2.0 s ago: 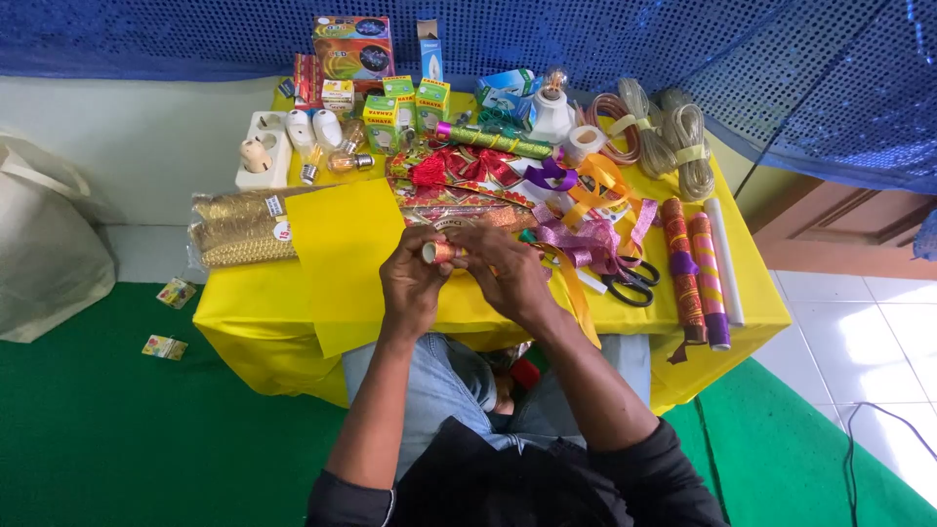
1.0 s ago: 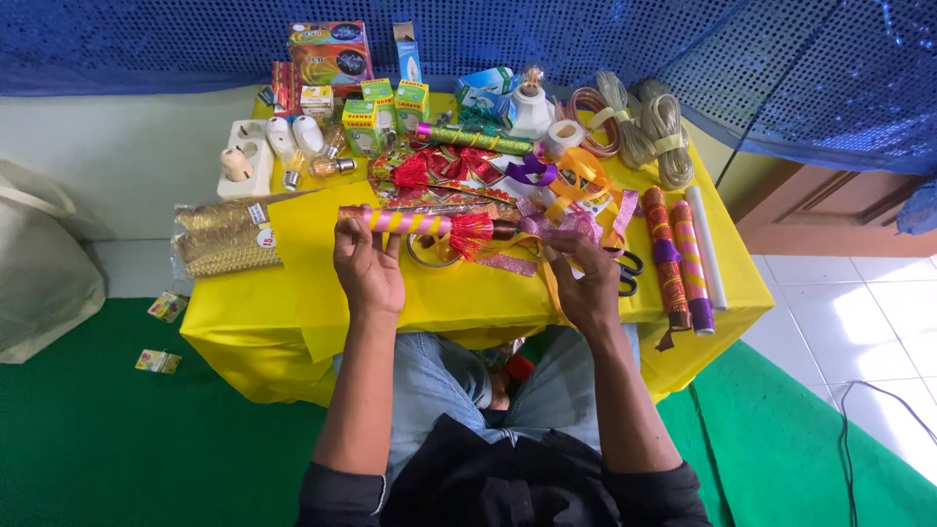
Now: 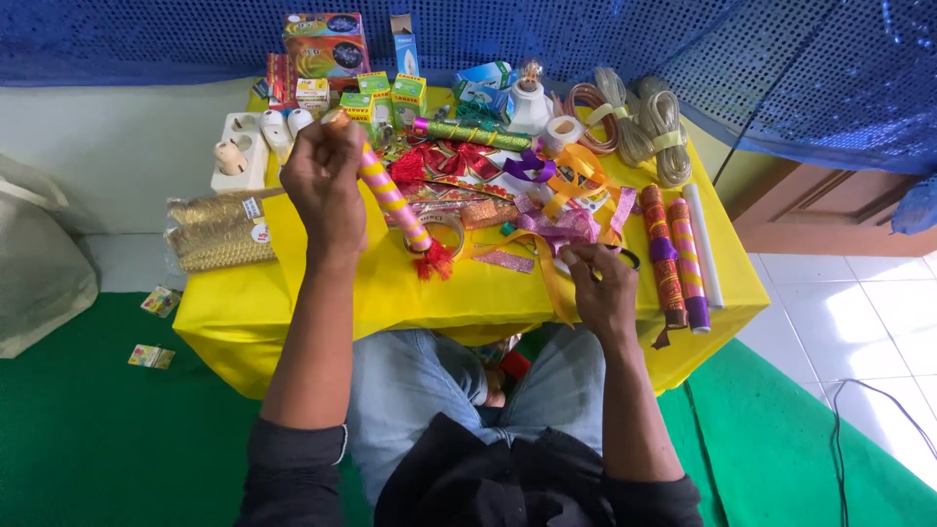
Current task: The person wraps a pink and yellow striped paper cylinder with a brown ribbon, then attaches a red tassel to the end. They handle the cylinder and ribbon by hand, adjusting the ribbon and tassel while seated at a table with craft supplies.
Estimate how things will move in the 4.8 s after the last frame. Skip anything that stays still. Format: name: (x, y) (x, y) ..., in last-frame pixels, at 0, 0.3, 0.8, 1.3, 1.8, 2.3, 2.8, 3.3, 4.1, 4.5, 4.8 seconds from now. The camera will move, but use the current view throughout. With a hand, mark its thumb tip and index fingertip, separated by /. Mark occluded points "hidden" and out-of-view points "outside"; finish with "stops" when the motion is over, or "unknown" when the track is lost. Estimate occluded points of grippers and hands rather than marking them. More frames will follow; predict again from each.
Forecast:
pink and yellow striped cylinder: (387, 192) (383, 195) (380, 203) (364, 200) (368, 206) (398, 243) (455, 268) (424, 256) (387, 228) (321, 203) (353, 221)
brown ribbon: (443, 238) (408, 247) (443, 246) (442, 243) (448, 251) (452, 276) (450, 274) (448, 271) (485, 261) (472, 200) (485, 253)
red tassel: (433, 261) (413, 251) (437, 242) (463, 240) (465, 240) (498, 264) stops
left hand: (360, 125)/(351, 124) (366, 135)/(356, 129) (323, 160)/(319, 154) (280, 160)/(284, 159) (292, 170)/(292, 171) (363, 223)/(350, 204) (480, 278)/(466, 249) (428, 257)/(412, 234) (298, 229)/(295, 211) (223, 235)/(214, 212) (334, 218)/(316, 203)
right hand: (568, 253)/(563, 247) (539, 260)/(531, 255) (468, 262)/(468, 248) (504, 263)/(496, 260) (501, 272)/(494, 264) (514, 274)/(509, 270) (515, 281)/(510, 277) (572, 259)/(571, 255) (482, 274)/(493, 241) (528, 260)/(530, 240) (543, 240)/(551, 245)

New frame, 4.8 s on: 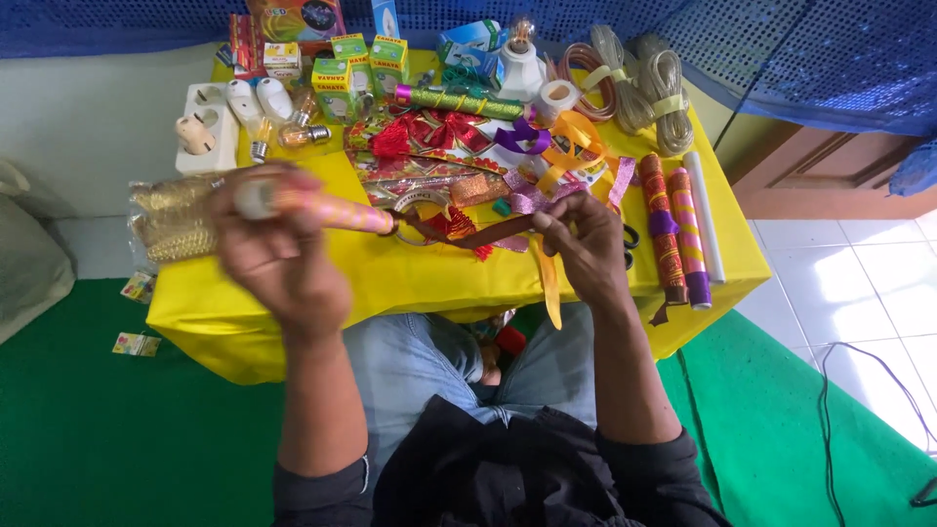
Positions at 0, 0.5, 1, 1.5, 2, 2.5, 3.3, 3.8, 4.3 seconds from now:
pink and yellow striped cylinder: (325, 209) (483, 216) (489, 210) (504, 225) (491, 214) (492, 215) (457, 202) (433, 221) (435, 222)
brown ribbon: (476, 234) (515, 231) (519, 235) (531, 239) (524, 234) (524, 234) (496, 202) (459, 232) (460, 274)
left hand: (301, 208)/(281, 190) (503, 233)/(504, 202) (508, 228)/(504, 200) (528, 244)/(524, 214) (516, 233)/(507, 204) (511, 230)/(504, 200) (474, 219)/(463, 185) (454, 210)/(442, 174) (459, 215)/(448, 175)
right hand: (537, 218)/(546, 223) (523, 233)/(522, 203) (536, 244)/(537, 218) (538, 228)/(535, 204) (535, 250)/(545, 230) (554, 239)/(547, 238) (514, 226)/(513, 213) (485, 236)/(482, 241) (490, 196)/(477, 196)

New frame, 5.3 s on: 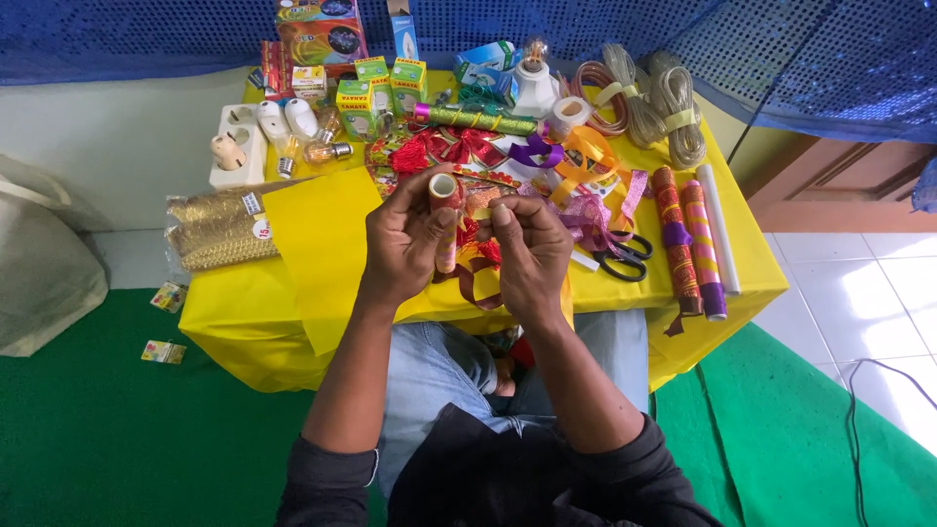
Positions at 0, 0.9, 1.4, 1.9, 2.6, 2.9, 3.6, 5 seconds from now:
left hand: (450, 217)/(448, 175) (450, 223)/(452, 180) (413, 213)/(412, 174) (439, 223)/(403, 172) (445, 254)/(429, 202) (443, 246)/(433, 212) (416, 234)/(400, 196) (426, 239)/(411, 226)
right hand: (503, 208)/(494, 204) (484, 222)/(475, 226) (480, 231)/(471, 236) (498, 209)/(490, 215) (484, 217)/(476, 221) (484, 217)/(474, 220) (456, 229)/(451, 239) (465, 217)/(457, 219)

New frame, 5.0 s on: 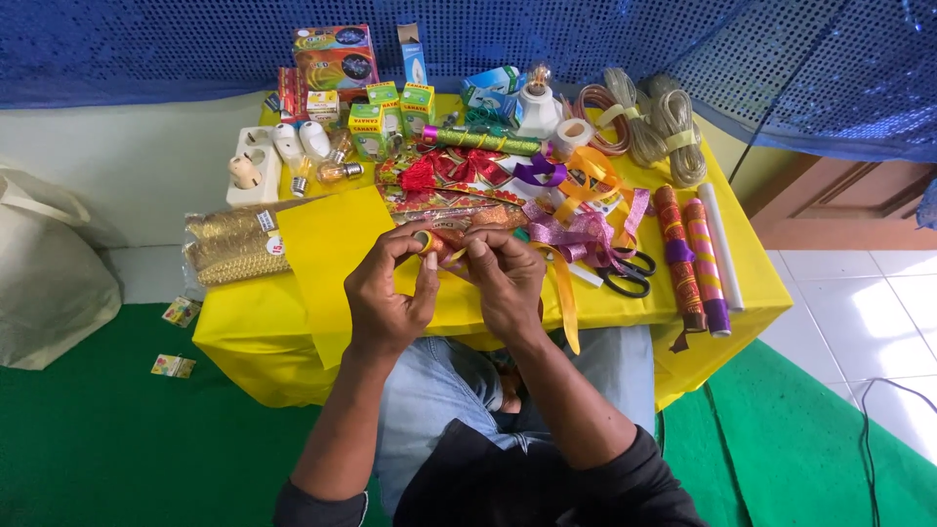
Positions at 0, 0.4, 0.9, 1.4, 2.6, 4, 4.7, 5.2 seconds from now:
pink and yellow striped cylinder: (447, 255) (446, 254) (446, 256) (450, 263) (483, 279) (479, 278) stops
brown ribbon: hidden hidden hidden (538, 309) (543, 298) (552, 289) stops
left hand: (436, 258)/(422, 245) (434, 248)/(421, 239) (430, 247)/(422, 244) (432, 252)/(423, 251) (411, 265)/(409, 263) (422, 263)/(419, 280) (419, 276)/(413, 269) (423, 272)/(415, 265)
right hand: (474, 236)/(466, 239) (472, 238)/(466, 241) (474, 240)/(467, 245) (456, 261)/(451, 263) (426, 287)/(418, 292) (431, 266)/(428, 256) (436, 257)/(431, 262) (427, 266)/(428, 259)

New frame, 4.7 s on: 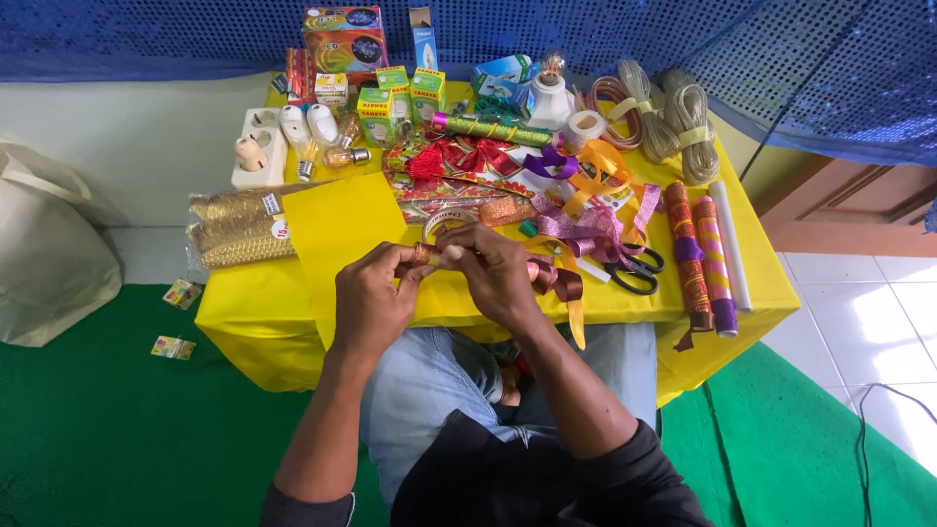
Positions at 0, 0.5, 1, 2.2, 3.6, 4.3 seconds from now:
pink and yellow striped cylinder: (486, 265) (484, 265) (475, 256) (470, 259) (458, 248) (440, 252)
brown ribbon: (562, 281) (561, 281) (563, 270) (561, 272) (541, 289) (532, 286)
left hand: (427, 265)/(421, 257) (431, 261)/(423, 254) (428, 261)/(415, 254) (446, 268)/(428, 241) (426, 256)/(415, 232) (476, 251)/(456, 232)
right hand: (445, 246)/(440, 251) (436, 255)/(437, 248) (479, 265)/(473, 250) (479, 263)/(466, 247) (555, 254)/(546, 244) (528, 272)/(535, 241)

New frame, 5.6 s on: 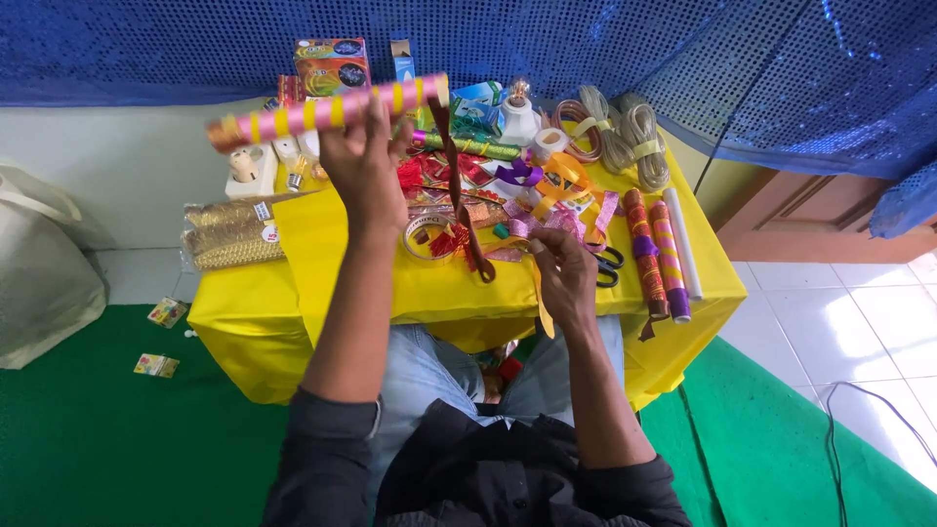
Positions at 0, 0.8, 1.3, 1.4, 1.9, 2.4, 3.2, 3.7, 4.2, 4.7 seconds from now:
pink and yellow striped cylinder: (331, 113) (386, 158) (424, 206) (424, 210) (422, 233) (425, 238) (433, 264) stops
brown ribbon: (460, 205) (484, 203) (485, 266) (488, 267) (488, 273) (489, 282) (488, 270) (497, 281) stops
left hand: (378, 103)/(361, 101) (443, 153)/(421, 144) (460, 207)/(445, 199) (456, 209)/(442, 207) (447, 213)/(442, 229) (455, 222)/(449, 236) (487, 276)/(479, 249) (491, 261)/(502, 244) (491, 255)/(504, 232) (502, 263)/(505, 237)
right hand: (535, 243)/(531, 235) (509, 231)/(512, 213) (501, 240)/(503, 232) (503, 247)/(504, 234) (505, 256)/(510, 226) (506, 263)/(508, 240) (501, 267)/(499, 250) (513, 260)/(513, 238) stops

